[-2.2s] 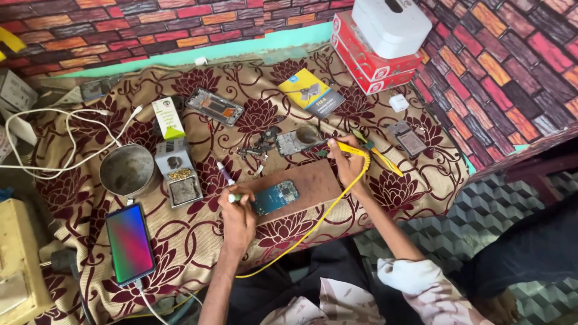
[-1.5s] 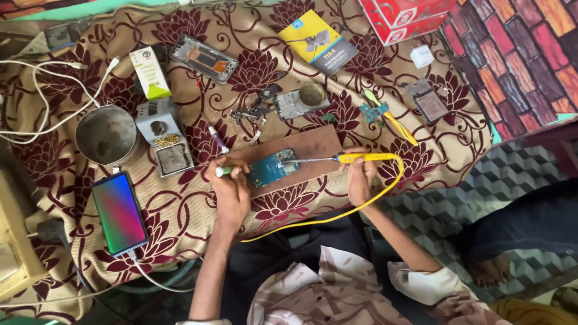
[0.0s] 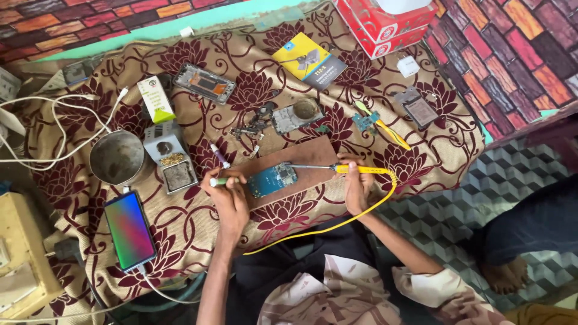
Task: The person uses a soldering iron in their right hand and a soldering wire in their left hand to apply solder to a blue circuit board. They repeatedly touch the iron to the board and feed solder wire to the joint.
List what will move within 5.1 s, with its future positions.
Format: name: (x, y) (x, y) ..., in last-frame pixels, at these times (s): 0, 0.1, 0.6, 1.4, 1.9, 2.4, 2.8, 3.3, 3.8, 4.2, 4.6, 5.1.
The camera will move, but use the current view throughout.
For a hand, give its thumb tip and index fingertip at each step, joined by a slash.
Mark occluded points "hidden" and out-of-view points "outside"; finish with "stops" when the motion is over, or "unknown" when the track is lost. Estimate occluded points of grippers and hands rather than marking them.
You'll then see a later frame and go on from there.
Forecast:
yellow soldering iron: (341, 169) (341, 168) (340, 170) (319, 143) (317, 138) (328, 148) (334, 164) (342, 169) (356, 130) (349, 111) (354, 141) (343, 167)
green-handled screwdriver: (220, 181) (222, 182) (231, 182) (239, 180) (238, 183) (238, 184) (240, 182) (238, 182) (234, 178) (235, 173) (231, 179) (221, 186)
left hand: (227, 177)/(222, 169) (229, 176)/(225, 168) (235, 179)/(230, 170) (245, 175)/(241, 171) (244, 177)/(239, 172) (244, 179)/(240, 174) (245, 177)/(240, 172) (244, 178)/(239, 170) (241, 177)/(234, 169) (240, 172)/(236, 166) (238, 176)/(233, 169) (228, 180)/(226, 174)
right hand: (352, 163)/(342, 162) (352, 163)/(342, 162) (347, 164)/(340, 165) (305, 143)/(322, 148) (301, 138)/(319, 145) (312, 142)/(329, 153) (327, 161)/(331, 166) (345, 166)/(339, 167) (354, 127)/(354, 128) (340, 107)/(341, 107) (363, 140)/(353, 139) (351, 164)/(345, 161)

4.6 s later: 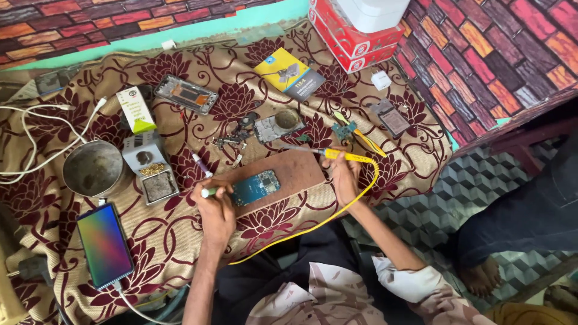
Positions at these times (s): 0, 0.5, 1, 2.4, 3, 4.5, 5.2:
yellow soldering iron: (331, 153) (322, 178) (321, 182) (321, 177) (319, 178) (314, 176) (322, 121)
green-handled screwdriver: (211, 192) (201, 200) (201, 202) (202, 201) (203, 200) (198, 196) (206, 182)
left hand: (218, 188)/(214, 182) (208, 193)/(206, 187) (209, 196)/(204, 189) (211, 196)/(204, 188) (211, 195)/(204, 187) (209, 192)/(200, 187) (214, 178)/(209, 173)
right hand: (340, 152)/(331, 151) (329, 175)/(323, 173) (329, 179)/(322, 178) (328, 176)/(321, 174) (324, 176)/(318, 174) (317, 174)/(314, 170) (320, 118)/(318, 118)

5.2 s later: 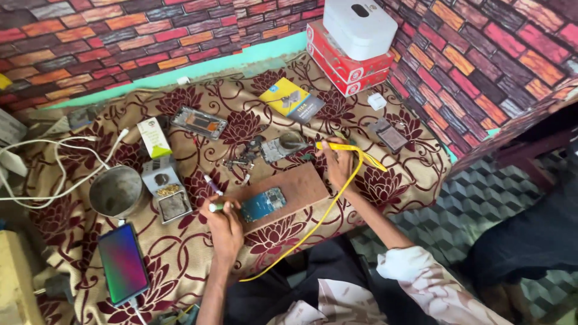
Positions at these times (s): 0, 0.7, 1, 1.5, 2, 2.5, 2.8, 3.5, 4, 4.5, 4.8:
yellow soldering iron: (326, 145) (327, 180) (324, 190) (326, 198) (329, 199) (329, 200) (329, 202) (308, 190) (295, 180) (288, 169) (299, 174)
green-handled screwdriver: (219, 207) (218, 210) (215, 219) (208, 227) (211, 225) (212, 224) (216, 224) (219, 219) (213, 212) (211, 206) (217, 207)
left hand: (226, 202)/(221, 197) (225, 206)/(220, 201) (224, 214)/(216, 207) (217, 221)/(212, 215) (220, 218)/(214, 211) (222, 219)/(215, 211) (224, 218)/(217, 211) (230, 213)/(219, 207) (224, 207)/(217, 203) (219, 201)/(213, 196) (225, 202)/(218, 195)
right hand: (323, 142)/(322, 142) (337, 173)/(326, 175) (332, 185)/(324, 188) (334, 191)/(326, 197) (336, 191)/(329, 194) (336, 193)/(330, 195) (334, 194)/(332, 198) (297, 187)/(308, 193) (282, 178)/(297, 187) (273, 170)/(281, 171) (284, 171)/(297, 178)

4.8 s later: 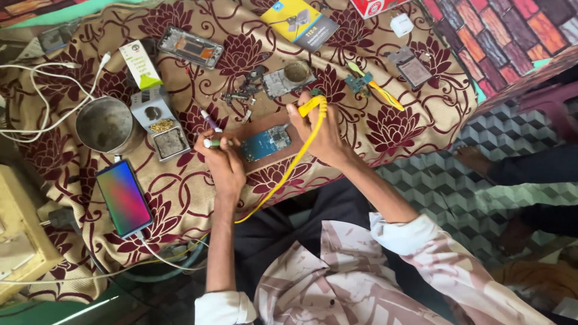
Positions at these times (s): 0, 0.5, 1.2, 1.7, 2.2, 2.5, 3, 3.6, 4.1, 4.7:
yellow soldering iron: (304, 110) (311, 113) (332, 81) (333, 79) (337, 117) (332, 120) (333, 122) (334, 121) (332, 119) (316, 120)
right hand: (287, 106)/(301, 115) (300, 107)/(308, 116) (333, 79)/(332, 80) (332, 76)/(332, 74) (348, 104)/(337, 112) (342, 107)/(333, 114) (342, 111)/(333, 117) (343, 109)/(334, 115) (337, 109)/(337, 119) (307, 115)/(323, 123)

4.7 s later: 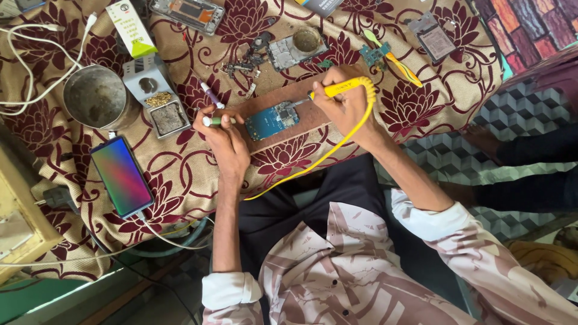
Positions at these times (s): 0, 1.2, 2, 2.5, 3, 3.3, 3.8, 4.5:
yellow soldering iron: (325, 92) (318, 116) (340, 64) (357, 96) (347, 112) stops
green-handled screwdriver: (214, 121) (216, 139) (225, 131) (220, 135) (216, 136) stops
left hand: (221, 115)/(214, 108) (227, 134)/(217, 125) (234, 125)/(226, 118) (229, 131)/(225, 124) (226, 131)/(218, 122) stops
right hand: (315, 87)/(332, 96) (302, 104)/(321, 115) (335, 65)/(339, 59) (379, 91)/(361, 89) (365, 105)/(347, 108) stops

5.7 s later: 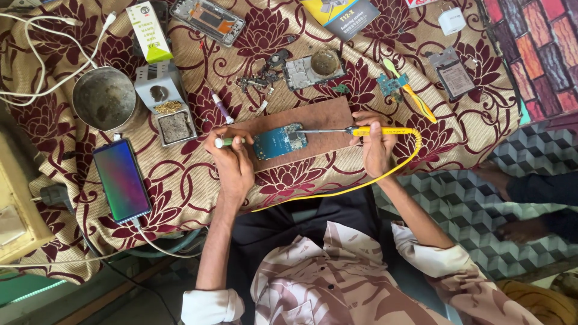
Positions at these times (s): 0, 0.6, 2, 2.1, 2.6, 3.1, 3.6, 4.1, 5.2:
yellow soldering iron: (359, 131) (361, 131) (362, 133) (362, 132) (352, 131) (336, 116) (330, 106) (383, 114) (371, 136)
green-handled screwdriver: (226, 142) (226, 142) (229, 142) (230, 141) (235, 137) (236, 136) (230, 136) (226, 137) (222, 146)
left hand: (235, 137)/(226, 127) (234, 137)/(227, 127) (240, 137)/(231, 127) (240, 136)/(231, 126) (244, 133)/(234, 124) (247, 132)/(236, 122) (241, 132)/(232, 122) (235, 130)/(230, 121) (233, 140)/(225, 130)
right hand: (376, 124)/(360, 125) (377, 124)/(361, 124) (374, 123)/(364, 126) (373, 124)/(364, 128) (353, 121)/(361, 133) (324, 103)/(336, 113) (314, 95)/(331, 104) (389, 125)/(388, 110) (384, 133)/(369, 129)

